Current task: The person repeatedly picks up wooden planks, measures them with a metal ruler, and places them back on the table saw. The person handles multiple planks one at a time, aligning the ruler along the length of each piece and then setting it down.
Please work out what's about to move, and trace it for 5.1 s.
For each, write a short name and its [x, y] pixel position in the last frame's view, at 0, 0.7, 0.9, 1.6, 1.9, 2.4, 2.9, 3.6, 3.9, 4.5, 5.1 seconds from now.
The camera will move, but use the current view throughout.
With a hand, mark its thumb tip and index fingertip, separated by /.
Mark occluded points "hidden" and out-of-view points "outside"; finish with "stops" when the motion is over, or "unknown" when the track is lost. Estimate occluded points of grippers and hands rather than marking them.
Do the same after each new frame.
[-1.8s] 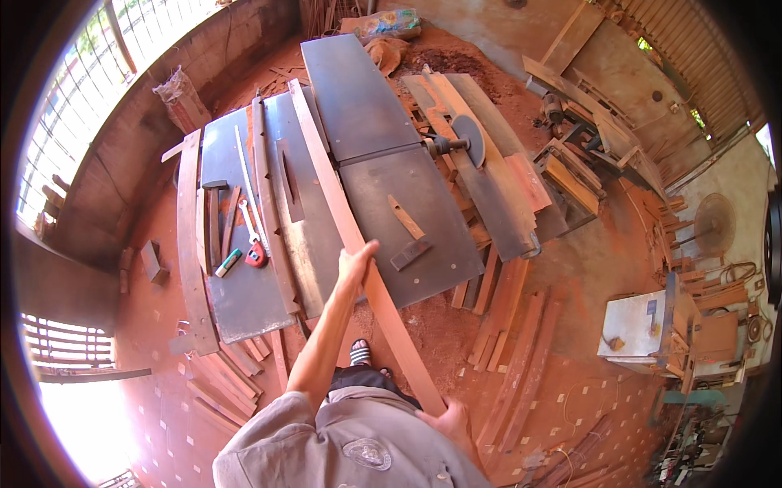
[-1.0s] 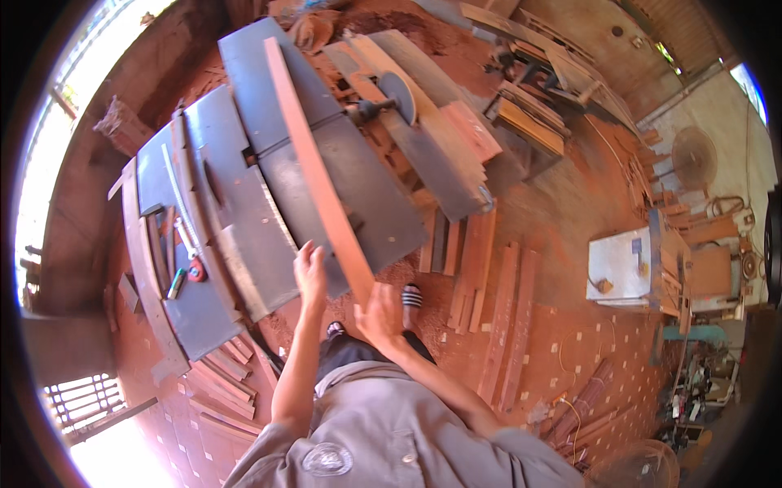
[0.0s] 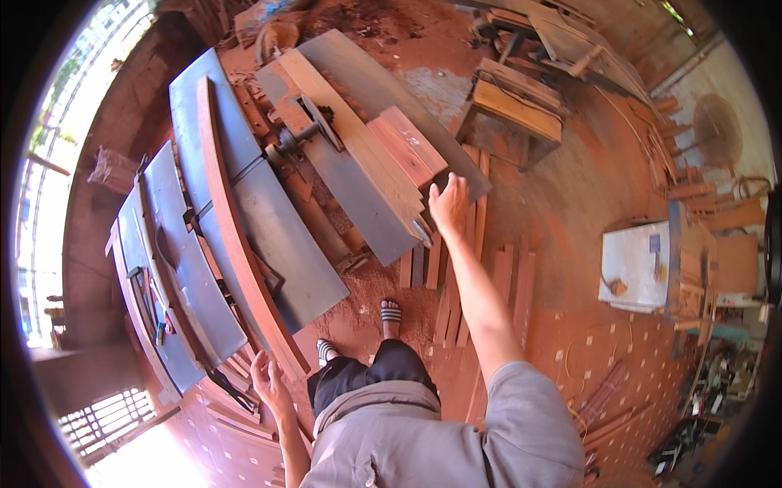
short wooden block with white writing: [415, 139] [444, 172] [450, 180] [247, 339] [206, 372] [187, 373] [198, 345] [200, 325] [190, 305] [185, 300] [183, 294]
left hand: [270, 362]/[263, 353] [273, 372]/[265, 362] [279, 358]/[272, 346] [232, 324]/[265, 309] [193, 356]/[211, 355] [190, 373]/[198, 359] [225, 382]/[229, 369] [222, 364]/[226, 362] [218, 355]/[207, 343] [209, 342]/[184, 306] [203, 335]/[182, 300]
right hand: [434, 184]/[453, 173] [468, 193]/[454, 193] [481, 210]/[462, 206] [306, 391]/[298, 358] [233, 411]/[235, 388] [201, 385]/[208, 371] [211, 344]/[219, 334] [202, 331]/[211, 316] [195, 313]/[200, 301] [192, 305]/[198, 294] [189, 298]/[197, 287]

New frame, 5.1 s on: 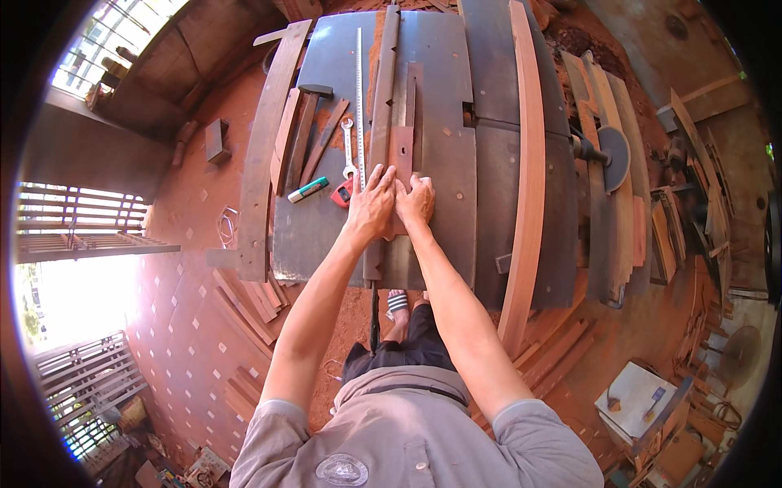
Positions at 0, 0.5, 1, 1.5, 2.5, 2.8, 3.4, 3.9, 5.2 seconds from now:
short wooden block with white writing: [401, 173] [404, 177] [407, 214] [440, 224] [441, 218] [418, 235] [401, 214] [399, 168] [401, 122]
hammer with wooden handle: [303, 129] [303, 129] [303, 129] [305, 124] [312, 289] [306, 272] stops
left hand: [384, 233]/[392, 177] [390, 237]/[395, 182] [386, 283]/[386, 242] [303, 137]/[286, 126] [321, 292]/[306, 267] [315, 276]/[296, 253] [386, 270]/[395, 216] [385, 222]/[394, 164] [385, 172]/[397, 120]
right hand: [395, 180]/[412, 176] [400, 186]/[414, 179] [405, 242]/[425, 218] [438, 227]/[445, 195] [441, 229]/[459, 204] [420, 246]/[436, 226] [418, 258]/[423, 243] [477, 331]/[481, 317] [504, 317]/[510, 306]

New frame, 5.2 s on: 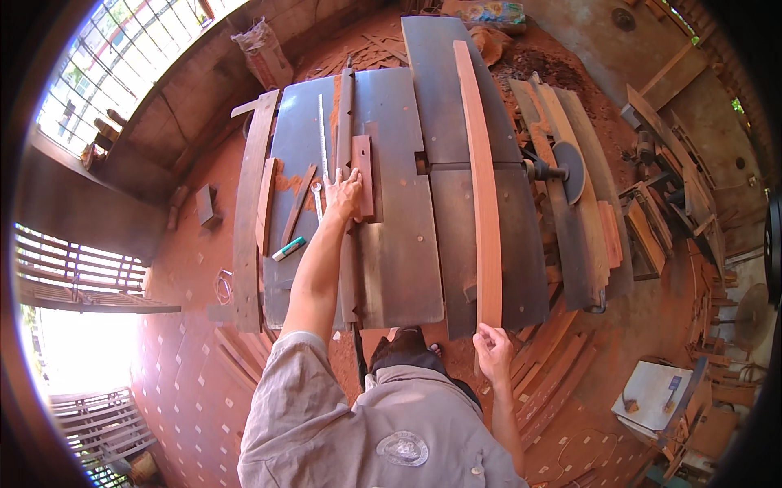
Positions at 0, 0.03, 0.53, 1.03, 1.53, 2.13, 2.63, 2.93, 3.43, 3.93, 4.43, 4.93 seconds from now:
short wooden block with white writing: [363, 174] [364, 173] [363, 148] [361, 102] [369, 94] [309, 188] [254, 304] [238, 291] [215, 255] [200, 252] [208, 255] [200, 256]
long metal ruler: [324, 152] [324, 152] [324, 152] [324, 152] [324, 152] [324, 152] [324, 152] [329, 158] [329, 153] [307, 94] [182, 236] [177, 236]
left hand: [354, 221]/[359, 173] [354, 220]/[359, 172] [353, 192]/[358, 146] [351, 137]/[357, 102] [371, 92]/[356, 91] [303, 197]/[295, 180] [244, 315]/[260, 305] [229, 301]/[245, 293] [202, 265]/[224, 256] [188, 257]/[202, 260] [192, 258]/[217, 269] [183, 259]/[211, 273]
right hand: [476, 335]/[482, 325] [477, 334]/[483, 324] [477, 307]/[483, 297] [478, 288]/[485, 282] [478, 291]/[486, 285] [481, 346]/[488, 335] [390, 349]/[395, 338] [340, 231]/[346, 232] [336, 216]/[343, 212] [277, 215]/[277, 215] [202, 284]/[198, 272] [194, 289]/[190, 277]

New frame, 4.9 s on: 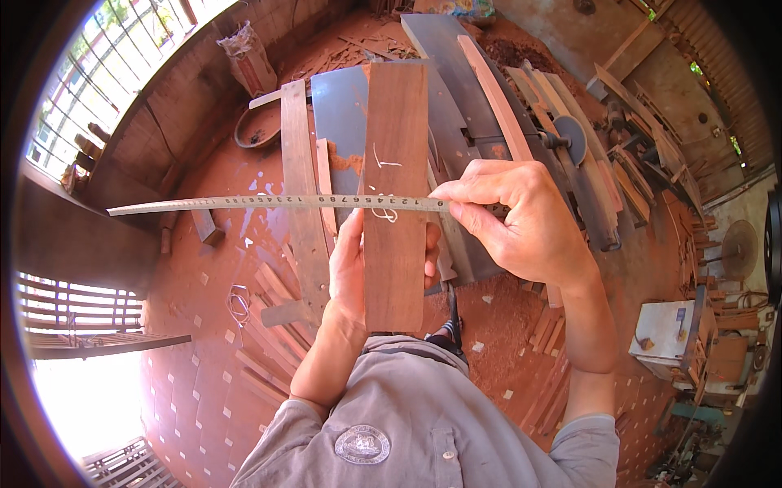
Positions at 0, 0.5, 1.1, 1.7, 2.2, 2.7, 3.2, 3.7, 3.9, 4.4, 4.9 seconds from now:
short wooden block with white writing: [396, 193] [395, 193] [397, 190] [399, 188] [311, 256] [357, 251] [484, 302] [513, 330] [519, 329] stops
hammer with wooden handle: [392, 294] [392, 294] [392, 294] [392, 294] [392, 294] [392, 294] [378, 280] [400, 313] [424, 322] [423, 321] [421, 313]
long metal ruler: [287, 200] [287, 198] [287, 194] [286, 194] [379, 180] [387, 150] stops
left hand: [350, 206]/[421, 207] [348, 205]/[421, 204] [355, 203]/[422, 207] [354, 202]/[422, 203] [310, 263]/[311, 244] [376, 285]/[344, 250] [391, 277]/[363, 258] [411, 306]/[386, 294] [432, 314]/[410, 299] [432, 316]/[410, 301] [427, 301]/[404, 285]
right hand: [458, 205]/[442, 196] [457, 202]/[441, 197] [456, 202]/[442, 192] [456, 202]/[442, 192] [412, 251]/[404, 243] [370, 250]/[373, 245] [479, 303]/[478, 303] [509, 332]/[507, 330] [515, 333]/[513, 330] stops

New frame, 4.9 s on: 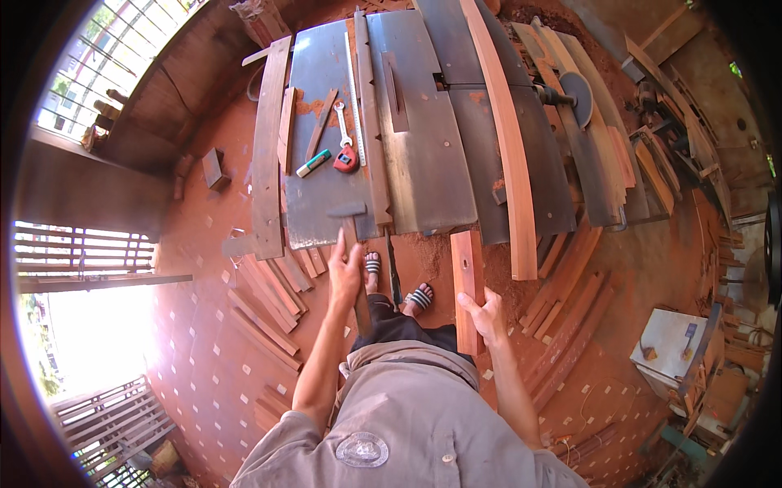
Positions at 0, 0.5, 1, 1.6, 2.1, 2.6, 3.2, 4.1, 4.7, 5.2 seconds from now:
short wooden block with white writing: [468, 292] [449, 270] [434, 252] [434, 249] [434, 246] [434, 250] [439, 249] [411, 256] [402, 204] [397, 147]
hammer with wooden handle: [353, 256] [297, 101] [318, 38] [340, 26] [346, 30] [344, 31] [329, 47] [324, 54] stops
left hand: [357, 244]/[339, 225] [308, 129]/[302, 122] [322, 49]/[321, 51] [345, 39]/[345, 38] [347, 41]/[344, 41] [347, 40]/[346, 40] [325, 69]/[317, 64] [406, 311]/[406, 263] [402, 258]/[403, 208] [393, 204]/[395, 148]
right hand: [461, 295]/[463, 292] [440, 275]/[444, 274] [427, 255]/[430, 258] [424, 249]/[429, 257] [425, 245]/[429, 253] [425, 250]/[428, 256] [427, 247]/[448, 249] [414, 255]/[425, 240] [407, 206]/[414, 194] [400, 149]/[405, 141]

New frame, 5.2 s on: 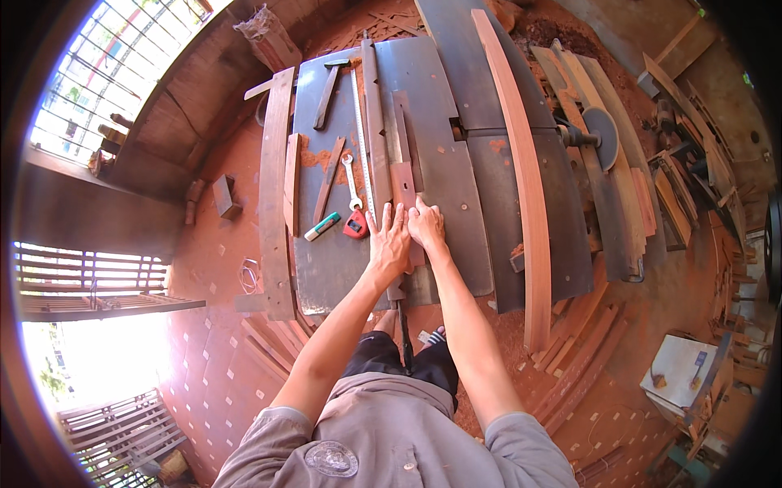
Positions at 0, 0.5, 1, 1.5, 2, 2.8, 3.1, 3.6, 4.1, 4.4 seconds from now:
short wooden block with white writing: [407, 207] [407, 203] [403, 198] [401, 182] [399, 164] [393, 137] [391, 122] [384, 82] [388, 71] [360, 56]
left hand: [404, 270]/[405, 211] [402, 263]/[401, 204] [401, 253]/[398, 194] [399, 237]/[396, 180] [395, 217]/[395, 162] [390, 184]/[390, 131] [388, 166]/[388, 116] [377, 117]/[380, 77] [396, 65]/[379, 62] [355, 52]/[360, 54]
right hand: [411, 209]/[415, 196] [411, 202]/[415, 190] [433, 251]/[435, 239] [451, 290]/[455, 278] [460, 298]/[466, 286] [466, 287]/[474, 277] [466, 278]/[474, 269] [469, 264]/[479, 260] [458, 268]/[470, 266] [376, 233]/[382, 233]

